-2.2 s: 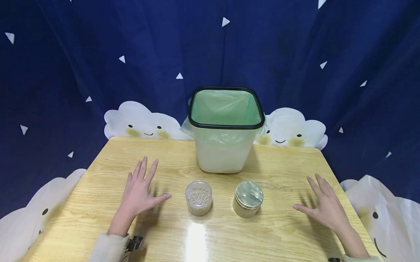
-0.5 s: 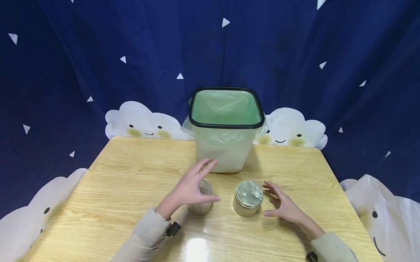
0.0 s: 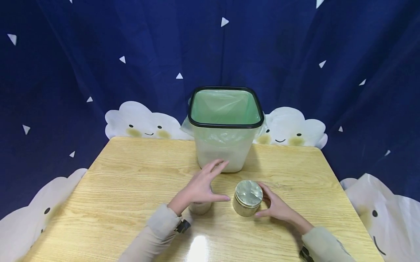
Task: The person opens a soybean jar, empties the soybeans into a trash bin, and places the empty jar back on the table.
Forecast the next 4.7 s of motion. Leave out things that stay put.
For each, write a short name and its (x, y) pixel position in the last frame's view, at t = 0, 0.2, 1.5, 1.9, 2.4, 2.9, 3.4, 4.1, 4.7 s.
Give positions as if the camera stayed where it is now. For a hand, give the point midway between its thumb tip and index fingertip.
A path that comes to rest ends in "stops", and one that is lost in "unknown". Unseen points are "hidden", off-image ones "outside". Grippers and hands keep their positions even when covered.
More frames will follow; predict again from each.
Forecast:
clear plastic soybean jar: (247, 202) (247, 202) (251, 197) (255, 193) stops
left hand: (231, 179) (235, 180) (249, 191) (249, 188) (252, 185) (253, 187) (249, 191) stops

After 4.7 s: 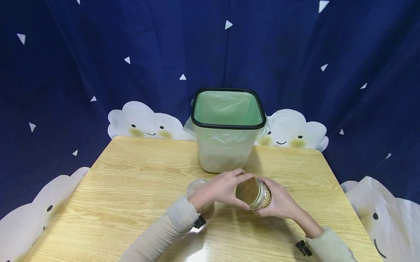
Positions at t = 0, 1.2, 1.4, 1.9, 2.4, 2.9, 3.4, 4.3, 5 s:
clear plastic soybean jar: (259, 196) (261, 194) (261, 194) (261, 194) (260, 195) (261, 195) (261, 195) (282, 191) (289, 189)
left hand: (254, 192) (254, 193) (255, 192) (253, 192) (254, 191) (256, 192) (256, 193) (249, 186) (248, 199)
right hand: (257, 194) (258, 193) (258, 193) (259, 193) (258, 194) (259, 193) (259, 193) (283, 192) (289, 189)

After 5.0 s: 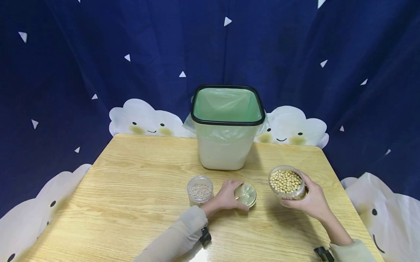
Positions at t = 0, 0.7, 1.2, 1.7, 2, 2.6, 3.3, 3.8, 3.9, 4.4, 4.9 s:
clear plastic soybean jar: (287, 185) (290, 183) (289, 182) (289, 182) (289, 182) (288, 181) (289, 178) (289, 174) (289, 172) (294, 156) (297, 128)
left hand: (248, 195) (249, 194) (250, 185) (247, 175) (241, 163) (227, 136) (205, 111) stops
right hand: (288, 185) (290, 184) (290, 182) (289, 183) (289, 183) (289, 181) (290, 179) (290, 175) (290, 173) (295, 157) (297, 128)

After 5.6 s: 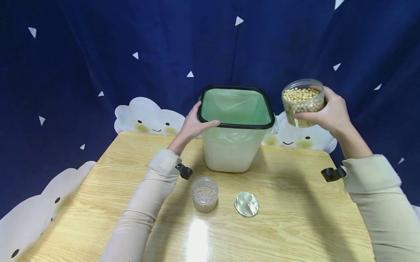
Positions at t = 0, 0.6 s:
clear plastic soybean jar: (303, 103) (296, 86)
right hand: (303, 101) (298, 82)

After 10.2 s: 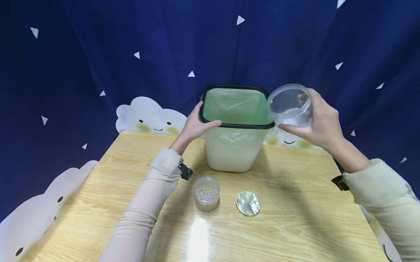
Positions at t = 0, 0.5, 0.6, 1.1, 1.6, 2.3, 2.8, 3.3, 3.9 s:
clear plastic soybean jar: (290, 107) (301, 124) (302, 127) (306, 144) (306, 161) (293, 186) (285, 195) stops
right hand: (292, 109) (304, 123) (305, 126) (308, 143) (307, 160) (295, 183) (288, 191) (291, 194) (304, 185)

